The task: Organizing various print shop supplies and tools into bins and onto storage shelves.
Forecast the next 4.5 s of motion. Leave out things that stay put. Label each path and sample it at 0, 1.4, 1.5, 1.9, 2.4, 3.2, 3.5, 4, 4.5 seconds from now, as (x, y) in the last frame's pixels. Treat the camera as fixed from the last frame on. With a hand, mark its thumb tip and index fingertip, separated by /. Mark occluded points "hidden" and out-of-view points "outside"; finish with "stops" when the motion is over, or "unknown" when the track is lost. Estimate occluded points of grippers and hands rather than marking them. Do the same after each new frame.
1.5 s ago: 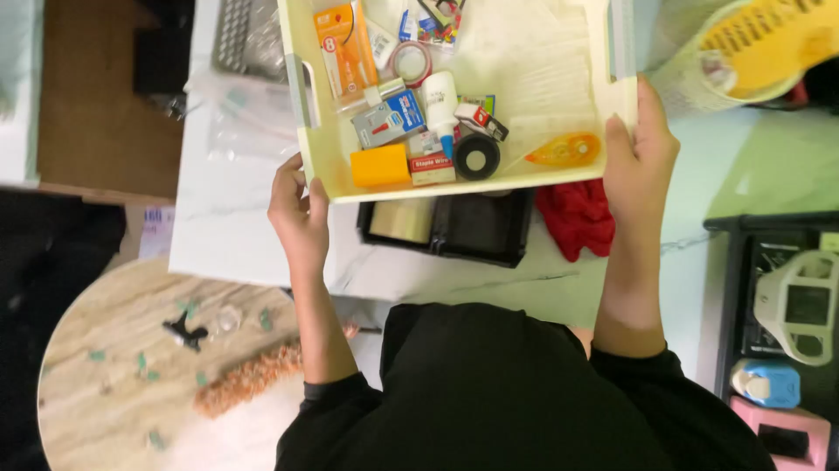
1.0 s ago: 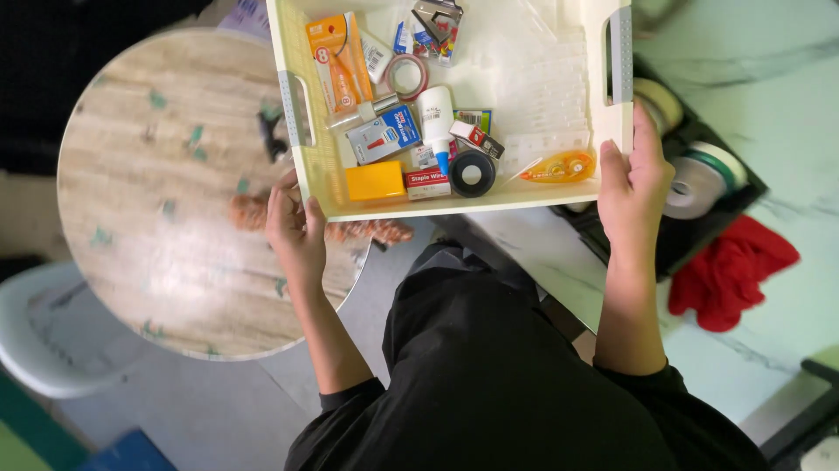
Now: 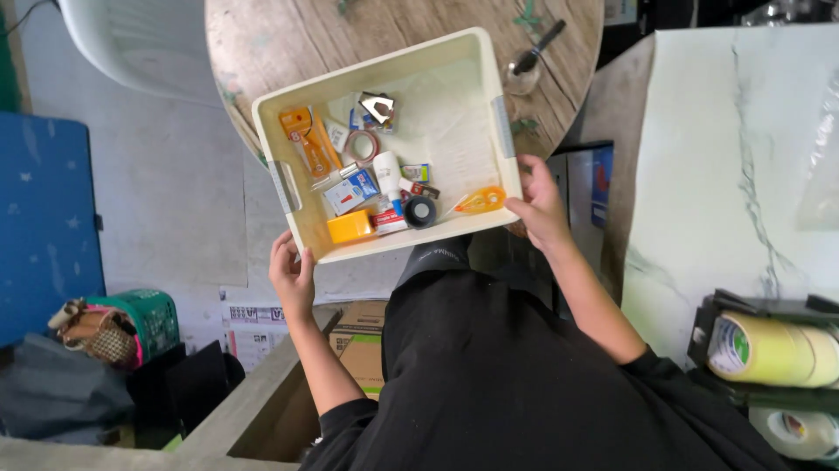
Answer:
cream plastic tray of stationery: (387, 147) (359, 124) stops
black organizer with tape rolls: (776, 373) (776, 373) (776, 373) (776, 373) (667, 346) (707, 323) (734, 325) stops
clear zip bags: (821, 144) (821, 144) (821, 144) (821, 144) (821, 144) (821, 144) (821, 144) (771, 137) (791, 114)
left hand: (307, 248)/(307, 245) (351, 148)/(333, 129) (379, 138)/(375, 120) (532, 171)/(544, 169) (656, 307)/(684, 290) (683, 259)/(686, 249) (757, 208)/(778, 184) (715, 177)/(780, 160) (744, 153)/(797, 143)
right hand: (505, 201)/(514, 158) (439, 142)/(447, 110) (448, 138)/(455, 106) (550, 196)/(574, 168) (674, 459)/outside (698, 424)/(693, 434) outside outside outside

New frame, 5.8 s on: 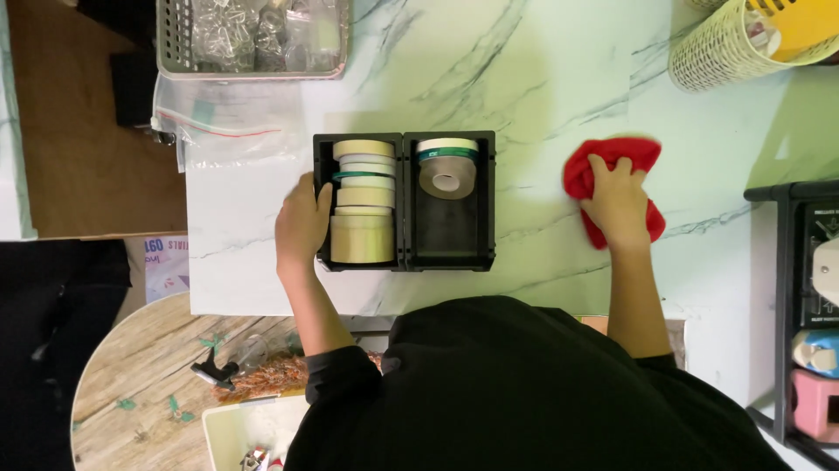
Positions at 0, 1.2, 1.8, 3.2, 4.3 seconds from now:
cream plastic tray of stationery: (260, 447) (260, 447) (260, 447) outside outside
black organizer with tape rolls: (404, 200) (390, 226) stops
red cloth: (613, 187) (329, 236) stops
orange fluffy duster: (278, 377) (275, 387) (263, 421) (331, 379) (277, 292)
left hand: (329, 186)/(316, 180) (345, 395)/(341, 393) (315, 424)/(320, 413) (334, 415)/(311, 404) (318, 353)/(286, 332)
right hand: (586, 203)/(594, 156) (360, 382)/(325, 361) (322, 403)/(321, 405) (370, 369)/(369, 349) (415, 337)/(397, 297)

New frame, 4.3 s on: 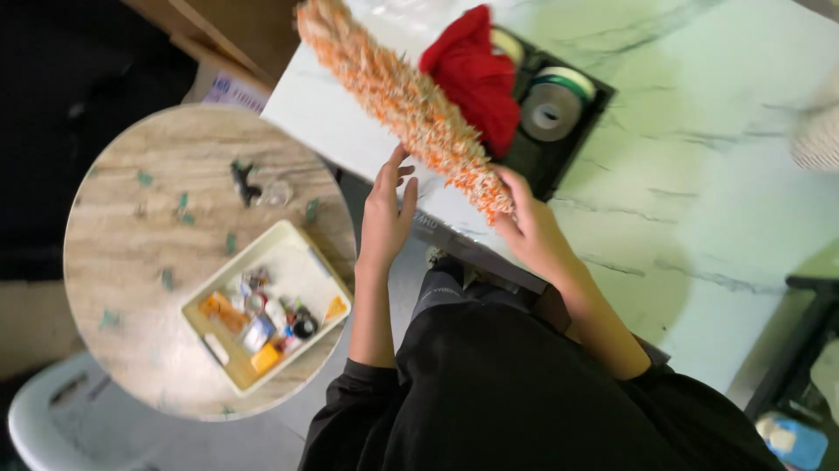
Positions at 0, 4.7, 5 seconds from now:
orange fluffy duster: (406, 107) outside outside
left hand: (411, 179)/(397, 143) outside outside
right hand: (495, 213)/(499, 170) (714, 71)/(707, 54) (693, 87)/(690, 61)

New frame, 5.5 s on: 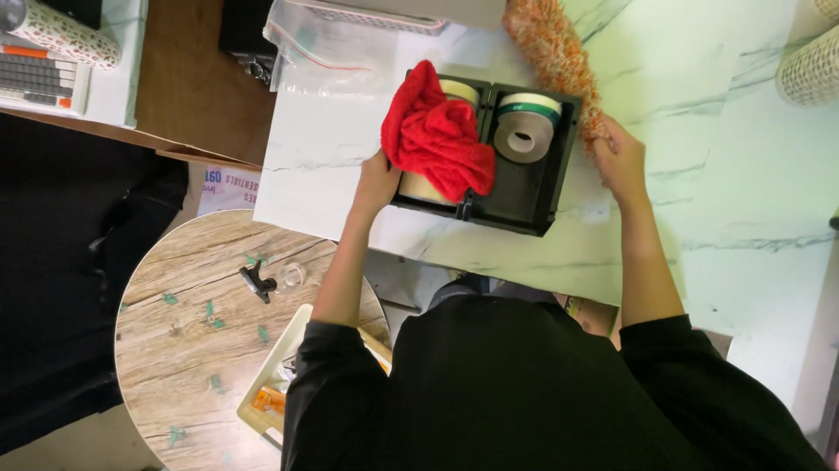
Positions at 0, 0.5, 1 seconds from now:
black organizer with tape rolls: (481, 152) (470, 134) (532, 84)
orange fluffy duster: (557, 59) (583, 107) (521, 189)
left hand: (400, 156)/(396, 146) (381, 133)/(381, 124) (430, 63)/(428, 42)
right hand: (600, 138)/(593, 111) (611, 158)/(604, 156) (536, 225)/(531, 211)

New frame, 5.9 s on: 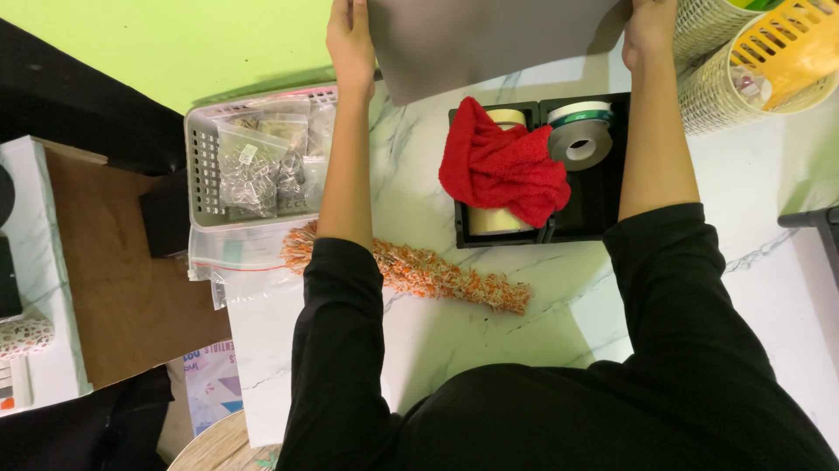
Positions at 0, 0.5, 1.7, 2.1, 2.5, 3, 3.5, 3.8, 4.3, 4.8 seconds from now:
gray perforated basket of bagged metal parts: (269, 160) (269, 160) (269, 160) (269, 160) (269, 160) (269, 160) (269, 160) (269, 160) (269, 160) (278, 182)
clear zip bags: (249, 262) (249, 262) (249, 262) (249, 262) (249, 262) (249, 262) (249, 262) (249, 262) (245, 256) (215, 246)
orange fluffy duster: (409, 270) (409, 270) (409, 270) (409, 270) (409, 270) (378, 266) (390, 276) (419, 281) (417, 223) (404, 184)
flat gray lid: (496, 39) (497, 36) (504, 43) (497, 41) (495, 45) (521, 73) stops
left hand: outside/(367, 4) (371, 5)/(362, 10) (369, 3)/(363, 6) (365, 0)/outside (362, 2)/(357, 4) (301, 142)/(300, 133) (266, 243)/(210, 268) (303, 241)/(244, 272) (289, 224)/(280, 209) (273, 217)/(276, 216)

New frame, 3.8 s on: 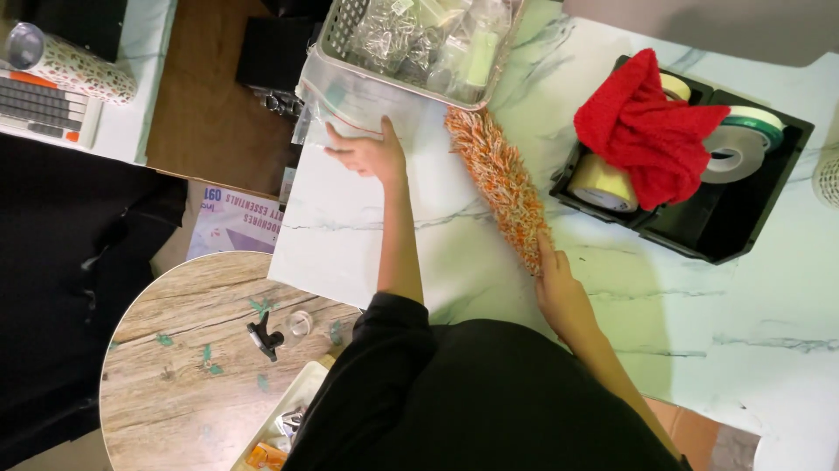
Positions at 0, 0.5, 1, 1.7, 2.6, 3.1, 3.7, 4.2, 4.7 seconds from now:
gray perforated basket of bagged metal parts: (422, 34) (422, 34) (399, 40) (321, 57) (421, 30) (420, 61) hidden hidden hidden
clear zip bags: (357, 111) (340, 99) (309, 81) (221, 114) (356, 100) (376, 121) stops
orange fluffy duster: (501, 187) (525, 130) (528, 87) (437, 73) (332, 148) (379, 168) (341, 306) (417, 308) (499, 292)
left hand: (389, 118)/(325, 120) (384, 93)/(380, 77) (370, 82)/(371, 85) (283, 106)/(289, 106) (411, 79)/(413, 85) (396, 143)/(390, 126) (322, 281)/(329, 273) (385, 308)/(394, 303) (487, 291)/(498, 289)
right hand: (539, 277)/(542, 230) (509, 228)/(534, 187) (493, 181)/(514, 147) (447, 127)/(439, 97) (430, 215)/(406, 191) (467, 233)/(447, 208) (445, 292)/(415, 284) (531, 318)/(505, 301) (607, 340)/(587, 319)

